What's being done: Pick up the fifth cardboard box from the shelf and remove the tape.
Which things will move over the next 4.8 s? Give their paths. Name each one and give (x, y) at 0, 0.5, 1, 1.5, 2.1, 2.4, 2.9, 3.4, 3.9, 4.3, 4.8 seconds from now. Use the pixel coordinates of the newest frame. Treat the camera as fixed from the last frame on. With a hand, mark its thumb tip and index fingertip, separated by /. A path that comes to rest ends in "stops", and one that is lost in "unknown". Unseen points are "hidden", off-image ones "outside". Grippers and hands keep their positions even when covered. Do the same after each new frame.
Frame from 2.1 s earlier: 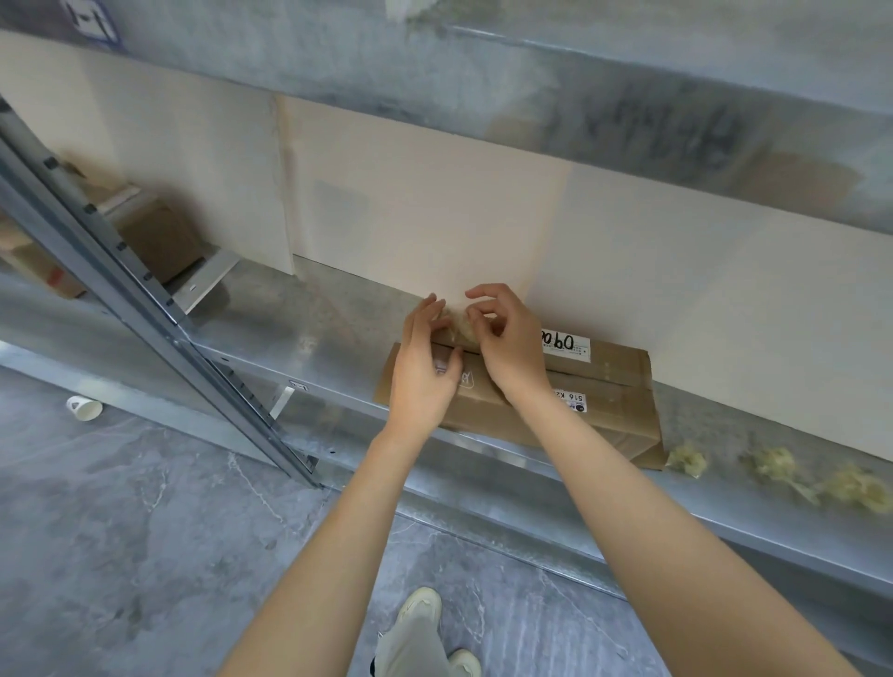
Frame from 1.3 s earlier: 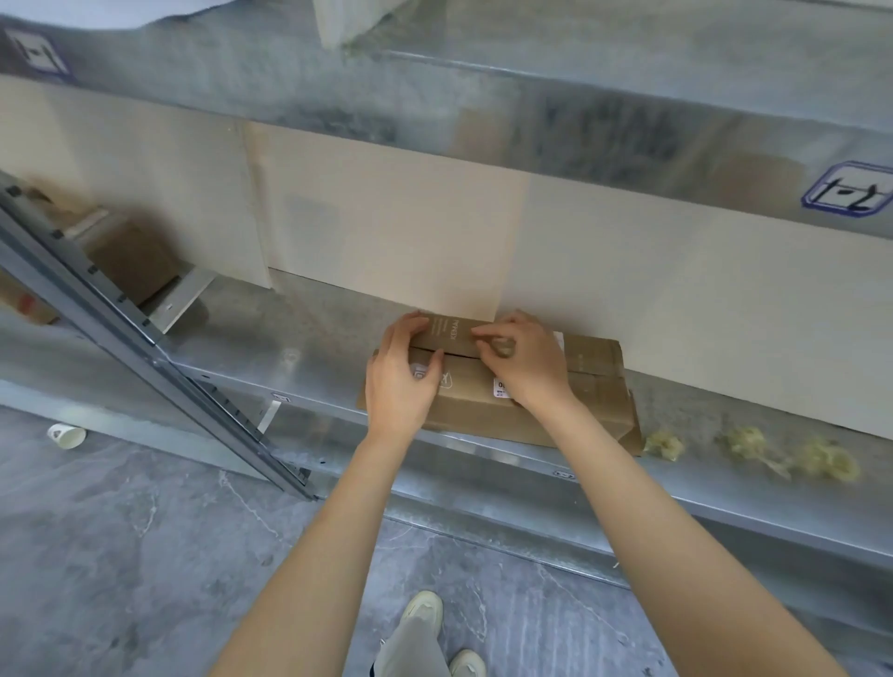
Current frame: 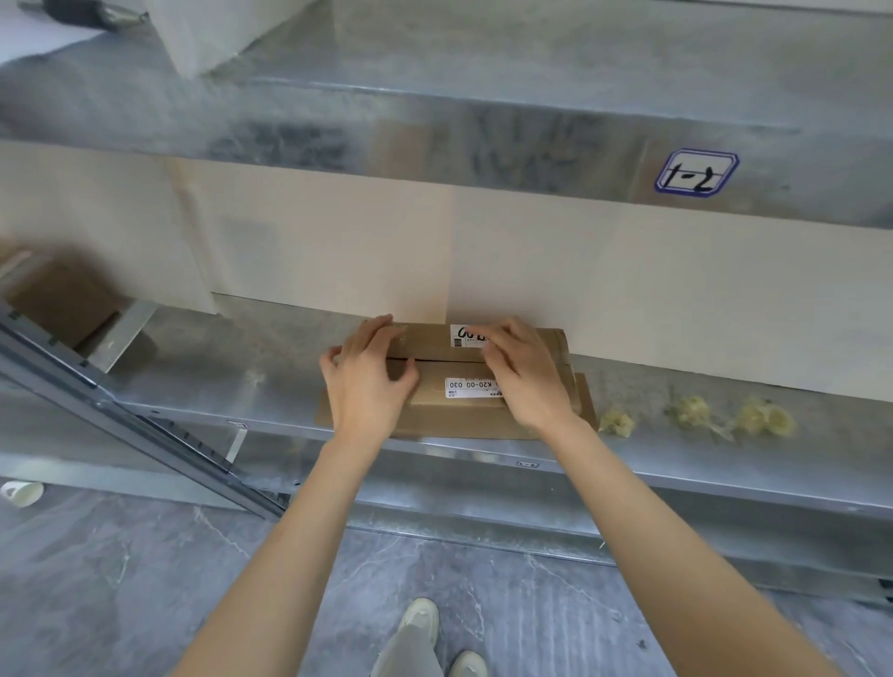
crumpled wad of yellowish tape: (502, 356) (496, 359) (534, 356) (573, 352) (559, 338) (547, 341) (536, 357) (562, 354) (578, 356) (559, 356) (550, 363)
left hand: (406, 362)/(401, 335) (448, 353)/(447, 332) stops
right hand: (490, 341)/(467, 329) (486, 356)/(472, 317) (547, 357)/(536, 341) (568, 339)/(566, 355) (547, 333)/(541, 330) (518, 349)/(530, 331) (531, 362)/(518, 348) (527, 343)/(539, 329) (579, 352)/(549, 343) (529, 374)/(543, 334) (504, 371)/(547, 361)

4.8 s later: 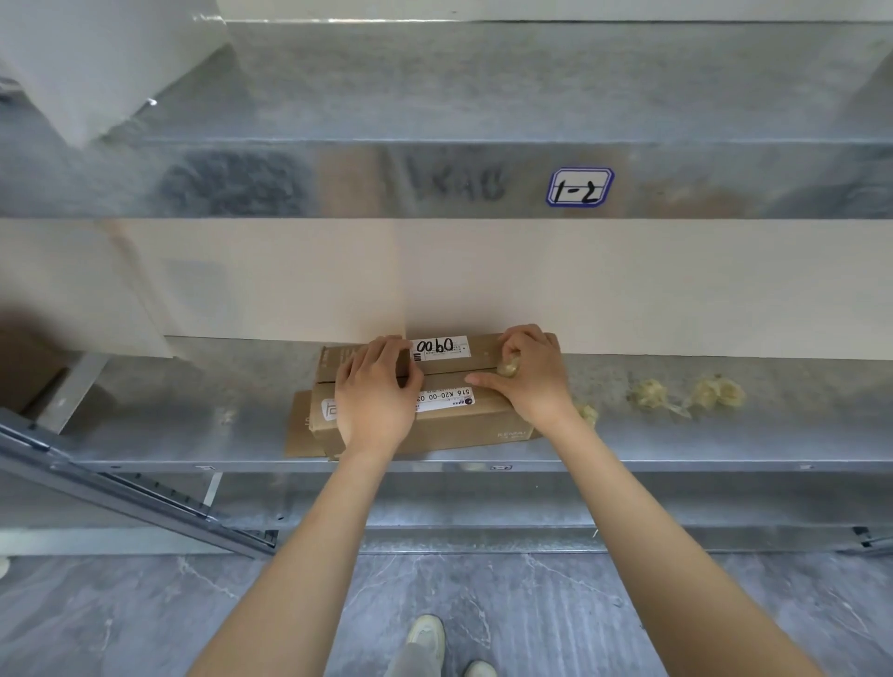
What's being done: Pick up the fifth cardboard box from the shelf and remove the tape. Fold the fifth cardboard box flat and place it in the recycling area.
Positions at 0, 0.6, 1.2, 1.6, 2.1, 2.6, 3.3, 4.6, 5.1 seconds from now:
crumpled wad of yellowish tape: (508, 367) (556, 367) (548, 366) (572, 389) (562, 390) (575, 393) (599, 367) (642, 398) (546, 329)
right hand: (465, 380)/(504, 365) (547, 340)/(557, 348) (537, 355)/(537, 342) (536, 385)/(544, 377) (535, 388)/(554, 385) (556, 393)/(574, 395) (600, 365)/(599, 355) (638, 408)/(633, 384) (485, 369)/(495, 337)

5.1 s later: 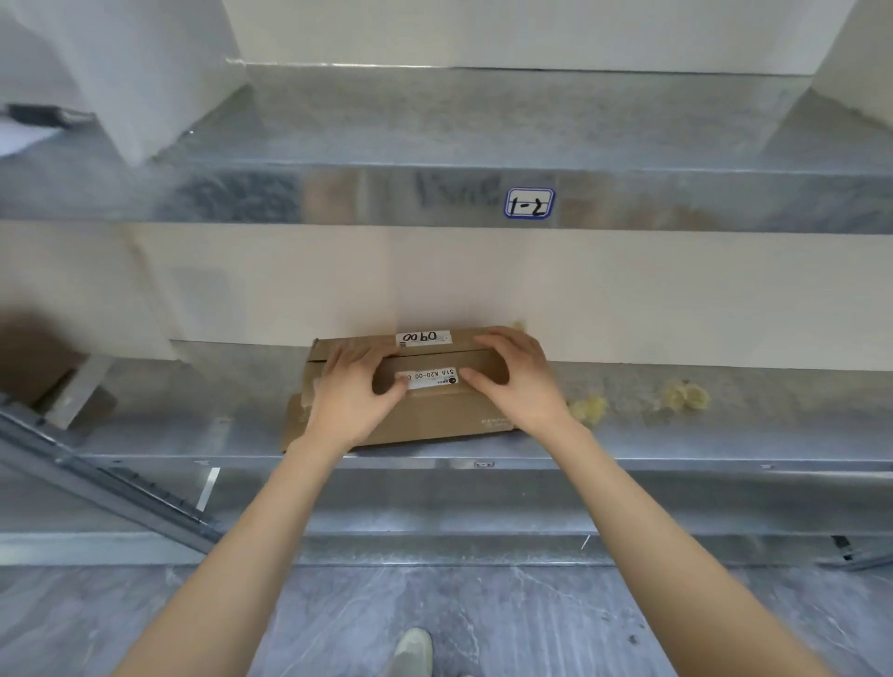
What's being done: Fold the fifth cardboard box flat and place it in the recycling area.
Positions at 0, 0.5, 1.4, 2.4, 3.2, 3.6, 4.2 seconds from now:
brown cardboard box with white labels: (416, 387) (411, 392) (410, 390) (410, 389) (411, 390) (411, 391) (399, 378)
crumpled wad of yellowish tape: (519, 329) (562, 372) (595, 399) (586, 392) stops
left hand: (404, 377)/(399, 352) (408, 404)/(393, 365) (408, 406)/(388, 363) (361, 392)/(330, 393) (365, 419)/(355, 368) (366, 428)/(366, 396) (323, 414)/(300, 379)
right hand: (467, 368)/(477, 340) (556, 375)/(559, 364) (594, 386)/(594, 376) (475, 404)/(506, 372) (456, 416)/(458, 366) (463, 424)/(470, 394) (472, 393)/(521, 371)

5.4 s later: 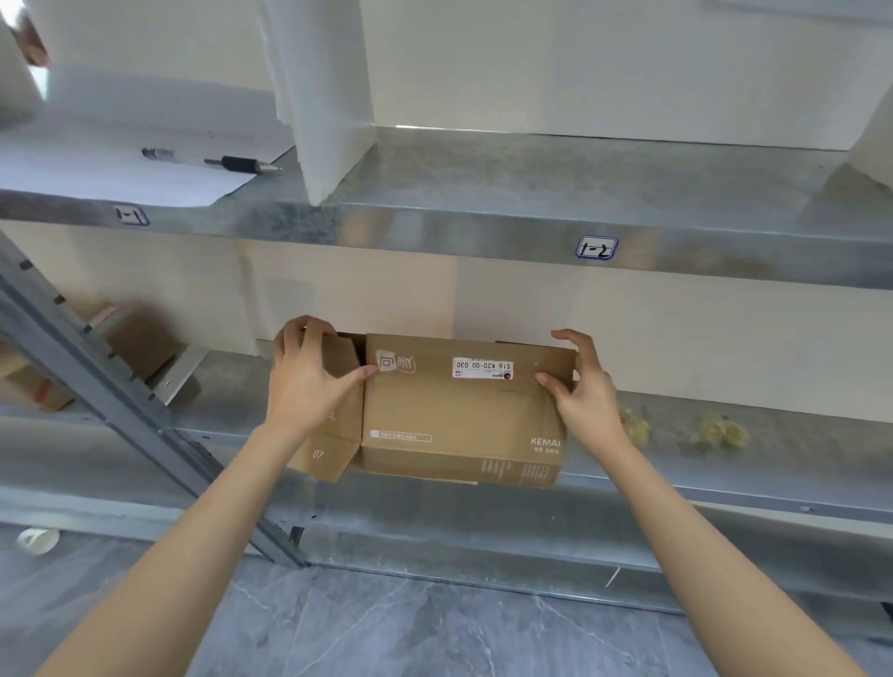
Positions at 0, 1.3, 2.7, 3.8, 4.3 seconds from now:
brown cardboard box with white labels: (440, 409) (427, 426) (428, 447) (428, 447) (423, 424)
left hand: (375, 369)/(332, 334) (412, 436)/(392, 396) (402, 416)/(378, 354) (375, 415)/(348, 338) (380, 429)/(366, 389)
right hand: (539, 375)/(553, 335) (474, 429)/(486, 399) (500, 423)/(529, 366) unknown

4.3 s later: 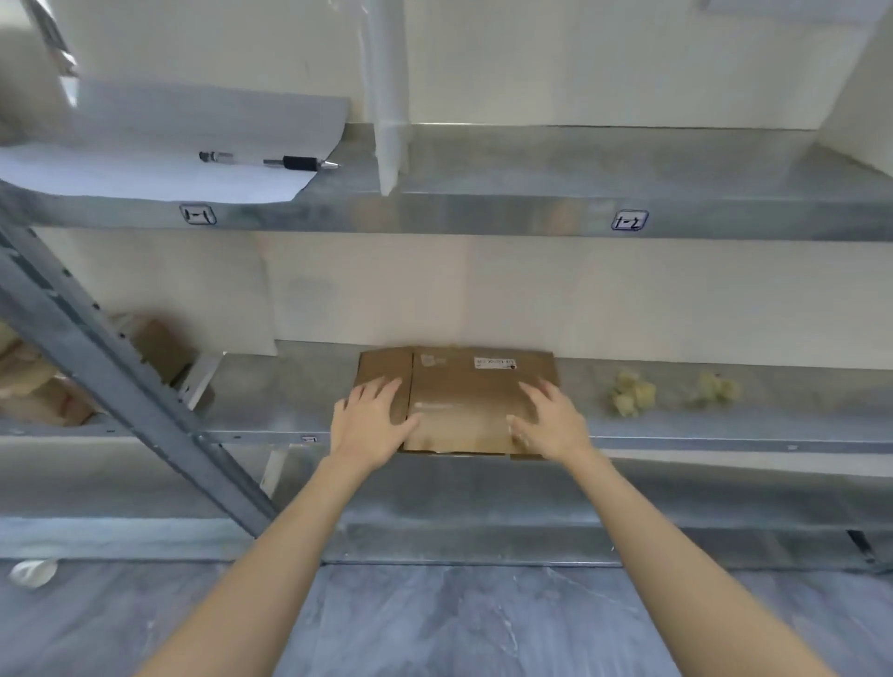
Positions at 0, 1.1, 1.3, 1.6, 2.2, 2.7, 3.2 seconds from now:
brown cardboard box with white labels: (456, 401) (528, 367) (646, 370) outside outside outside outside
left hand: (420, 408)/(399, 374) (474, 394)/(417, 330) (582, 391)/(528, 321) (798, 407)/(745, 329) outside outside outside
right hand: (508, 415)/(521, 380) (590, 402)/(628, 347) (709, 416)/(763, 358) outside outside outside outside

